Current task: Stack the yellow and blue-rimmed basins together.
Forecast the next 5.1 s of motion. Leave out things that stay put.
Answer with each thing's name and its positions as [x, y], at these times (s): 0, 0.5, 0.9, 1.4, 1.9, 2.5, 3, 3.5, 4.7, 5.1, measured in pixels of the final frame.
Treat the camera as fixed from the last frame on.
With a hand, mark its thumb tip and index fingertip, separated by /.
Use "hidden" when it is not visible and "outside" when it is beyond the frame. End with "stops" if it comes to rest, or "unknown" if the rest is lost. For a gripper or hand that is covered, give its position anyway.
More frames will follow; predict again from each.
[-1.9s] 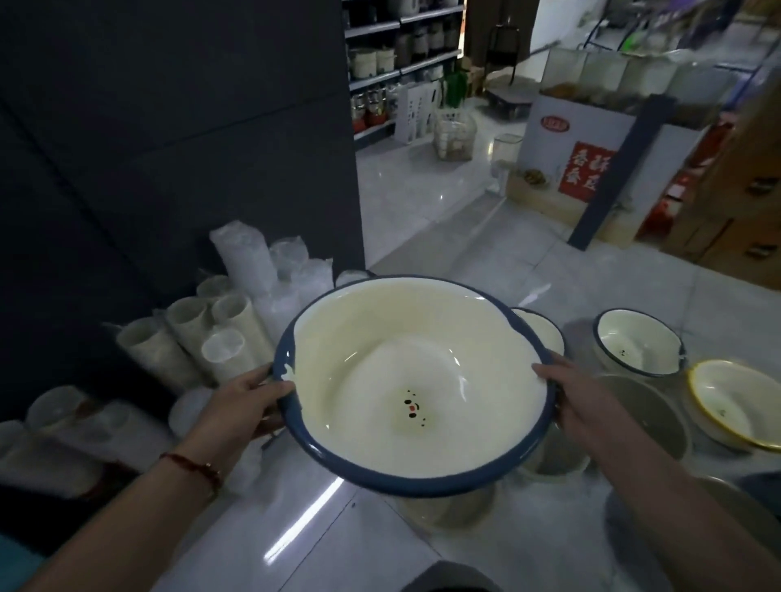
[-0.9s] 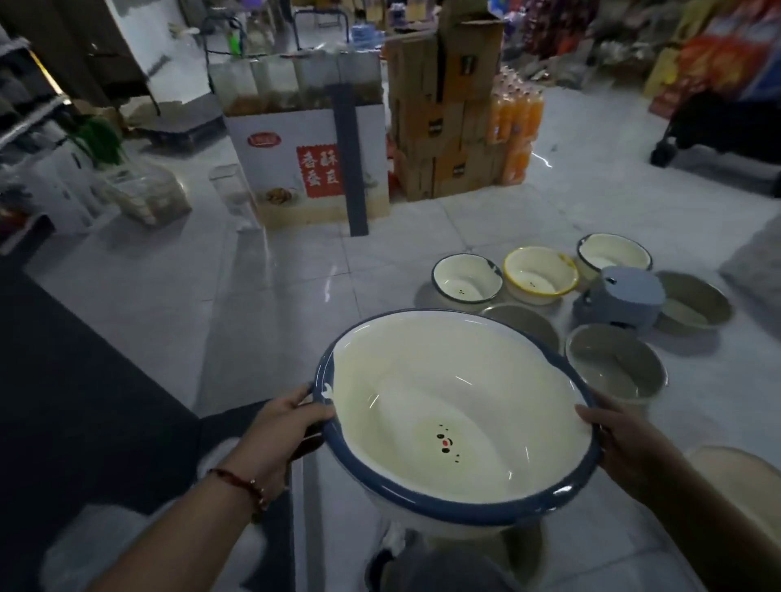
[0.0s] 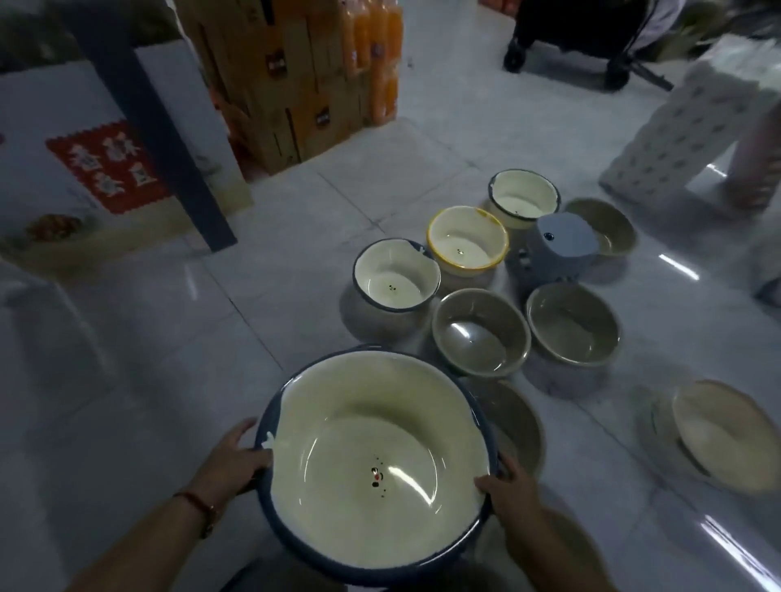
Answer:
blue-rimmed cream basin: [376, 464] [365, 400] [371, 398] [380, 383] [380, 351] stops
blue-rimmed cream basin: [397, 275] [397, 275] [397, 275] [397, 275] [397, 275] [397, 275] [397, 275] [397, 275] [407, 302] [378, 379]
left hand: [278, 461]/[260, 421] [306, 405]/[308, 392] [320, 400]/[323, 392] [338, 376]/[338, 371] [366, 243]/[366, 223] [262, 111]/[277, 93] [343, 124]/[367, 114] [401, 172]/[416, 173] [422, 265]/[428, 268] [407, 336]/[411, 338]
right hand: [476, 485]/[485, 454] [425, 423]/[428, 411] [408, 420]/[419, 411] [405, 407]/[413, 403] [412, 272]/[428, 269] [329, 160]/[354, 170] [366, 192]/[386, 205] [416, 211]/[420, 234] [379, 333]/[389, 337] [350, 394]/[341, 417]

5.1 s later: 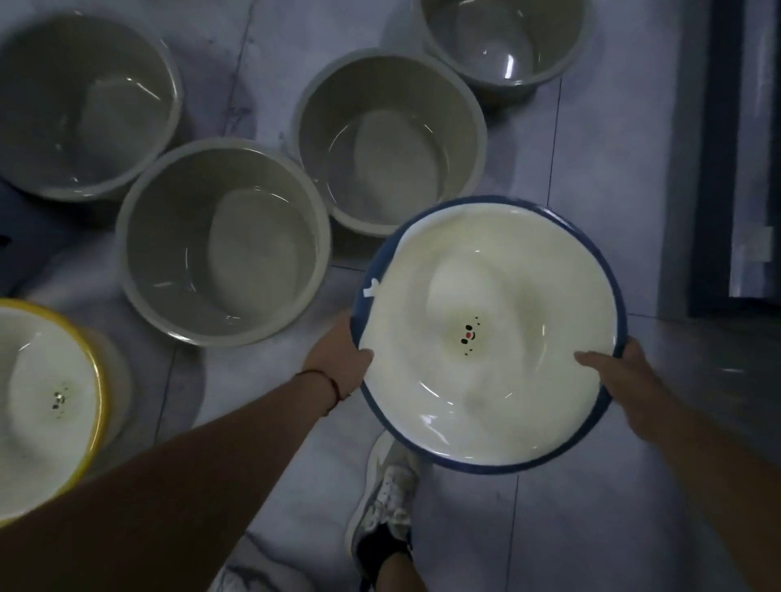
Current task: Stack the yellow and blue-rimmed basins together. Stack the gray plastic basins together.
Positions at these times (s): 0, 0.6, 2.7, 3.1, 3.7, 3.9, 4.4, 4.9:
blue-rimmed cream basin: [488, 333] [467, 340] [318, 364] stops
yellow-rimmed cream basin: [43, 409] [43, 409] [287, 286] [465, 362] [460, 339] stops
gray plastic basin: [223, 242] [223, 242] [223, 242] [223, 242] [223, 242] [223, 242] [223, 242] [220, 299]
left hand: [370, 346]/[364, 336] [363, 364]/[351, 337] [111, 185]/[154, 169] [372, 252]/[385, 242] [389, 286]/[397, 257] [311, 318]/[361, 299] [210, 322]/[252, 342] [258, 305]/[293, 314]
right hand: [567, 357]/[598, 340] [501, 376]/[520, 347] [327, 381]/[355, 360] unknown

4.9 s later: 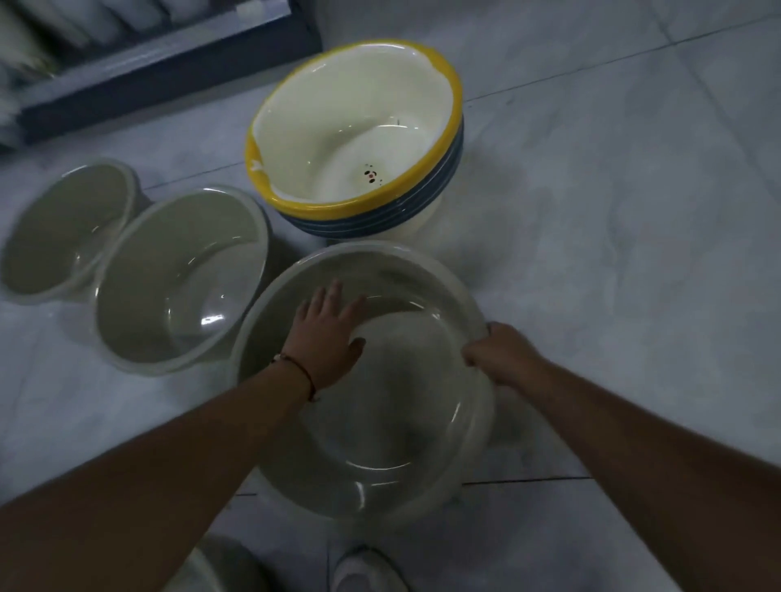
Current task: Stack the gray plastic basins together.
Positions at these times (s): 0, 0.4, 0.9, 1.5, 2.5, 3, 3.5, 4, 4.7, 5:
gray plastic basin: [364, 381] [451, 354] [292, 355] outside outside [138, 514] [139, 493] stops
gray plastic basin: [181, 280] [181, 280] [181, 280] [181, 280] [181, 280] [181, 280] [181, 280] [181, 280] [194, 250] [139, 230]
left hand: [365, 336]/[363, 288] [321, 346]/[299, 337] [69, 417]/[89, 404] outside outside outside outside outside [0, 418]/[1, 368] outside
right hand: [465, 355]/[465, 342] [568, 313]/[557, 301] [375, 321]/[369, 295] outside/[86, 543] outside/[158, 520] [167, 466]/[153, 397] outside [6, 478]/[50, 393] [149, 274]/[148, 279] [44, 282]/[67, 266]

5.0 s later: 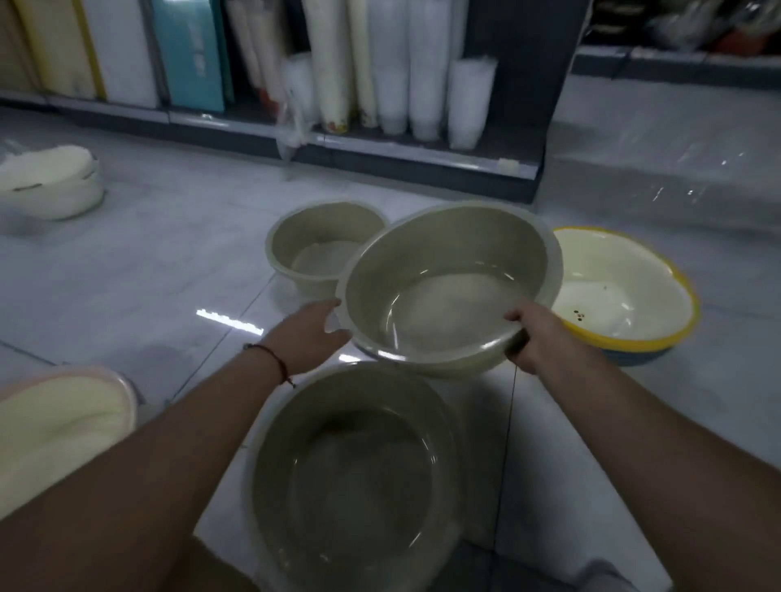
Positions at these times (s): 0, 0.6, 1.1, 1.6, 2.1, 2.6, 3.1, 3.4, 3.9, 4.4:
gray plastic basin: [449, 287] [375, 395] [379, 437] [368, 461] [378, 464] stops
gray plastic basin: [320, 242] [320, 242] [320, 242] [320, 242] [320, 242] [320, 242] [340, 266] [359, 295] [349, 266] [363, 347]
left hand: [355, 331]/[350, 304] [207, 457]/[197, 468] [238, 510]/[227, 517] [273, 484]/[265, 452] [290, 344]/[280, 308] [289, 334]/[281, 322] [297, 339]/[293, 323] [298, 348]/[292, 332] [270, 278]/[266, 289] [235, 366]/[233, 380]
right hand: [500, 322]/[498, 315] [468, 460]/[469, 459] [467, 484]/[473, 493] [414, 486]/[431, 471] [364, 357]/[380, 324] [328, 300]/[332, 273] [336, 300]/[353, 292] [397, 323]/[428, 310] [420, 296]/[419, 290] [490, 373]/[485, 361]

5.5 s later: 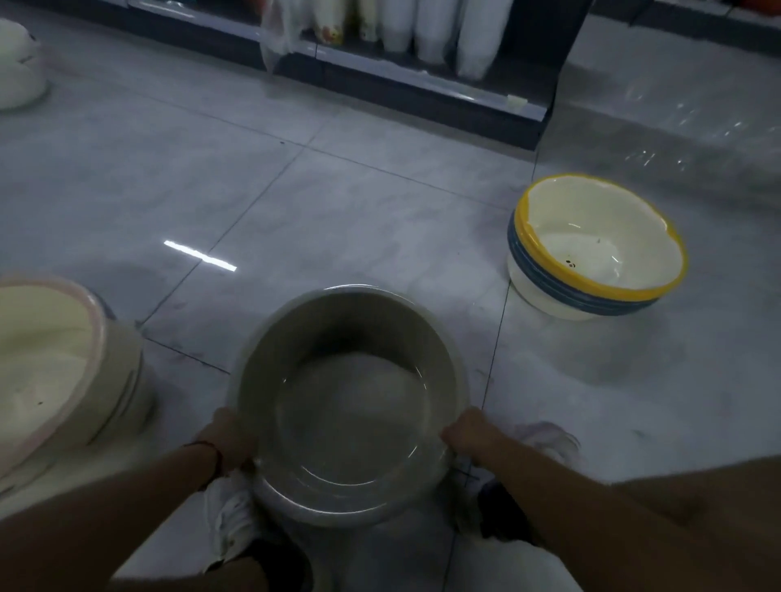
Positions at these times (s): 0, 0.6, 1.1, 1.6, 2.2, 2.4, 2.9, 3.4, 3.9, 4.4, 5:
blue-rimmed cream basin: hidden hidden hidden hidden hidden hidden hidden outside [720, 165] [644, 220] [728, 249]
gray plastic basin: [349, 403] [436, 334] [432, 346] stops
left hand: [261, 433]/[238, 432] [371, 322]/[364, 289] outside outside outside unknown
right hand: [450, 427]/[454, 432] [521, 389]/[532, 397] outside unknown

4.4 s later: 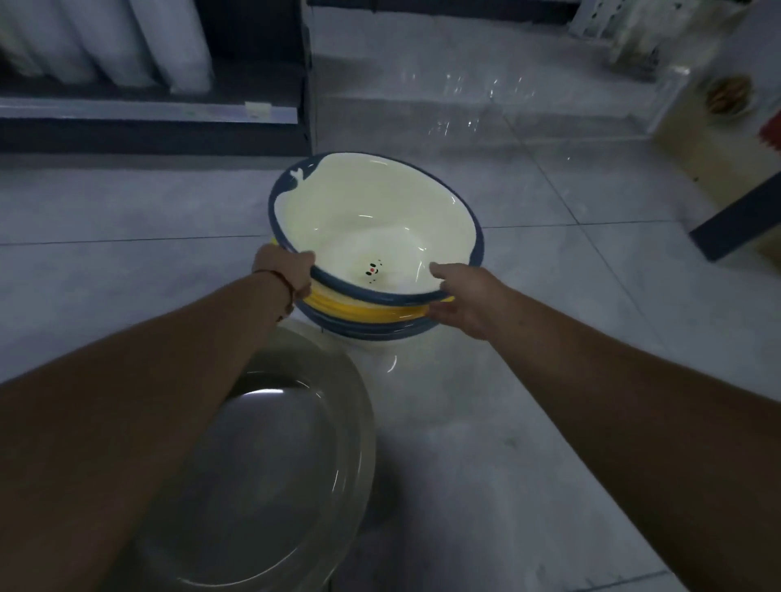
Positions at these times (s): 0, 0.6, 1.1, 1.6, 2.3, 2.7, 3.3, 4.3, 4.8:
gray plastic basin: hidden hidden hidden hidden hidden hidden hidden [349, 385] [215, 451]
left hand: [314, 253]/[304, 267] [746, 398]/[755, 310] unknown
right hand: [426, 268]/[432, 273] outside unknown

